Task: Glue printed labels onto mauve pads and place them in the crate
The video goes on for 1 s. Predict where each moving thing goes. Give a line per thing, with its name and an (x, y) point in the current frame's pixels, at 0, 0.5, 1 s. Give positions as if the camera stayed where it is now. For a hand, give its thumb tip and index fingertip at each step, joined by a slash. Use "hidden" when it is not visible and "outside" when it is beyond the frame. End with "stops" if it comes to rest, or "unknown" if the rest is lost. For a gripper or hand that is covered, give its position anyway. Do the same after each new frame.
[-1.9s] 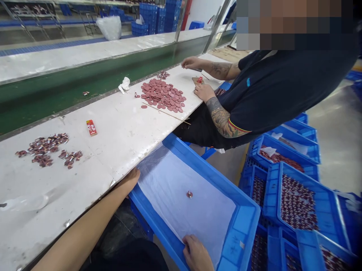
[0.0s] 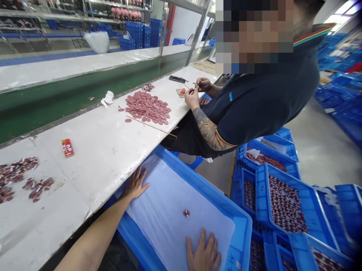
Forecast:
left hand: (149, 182)/(148, 170) (148, 183)/(147, 171) (132, 204)/(130, 195)
right hand: (192, 237)/(205, 229) (191, 237)/(205, 229) (185, 270)/(199, 247)

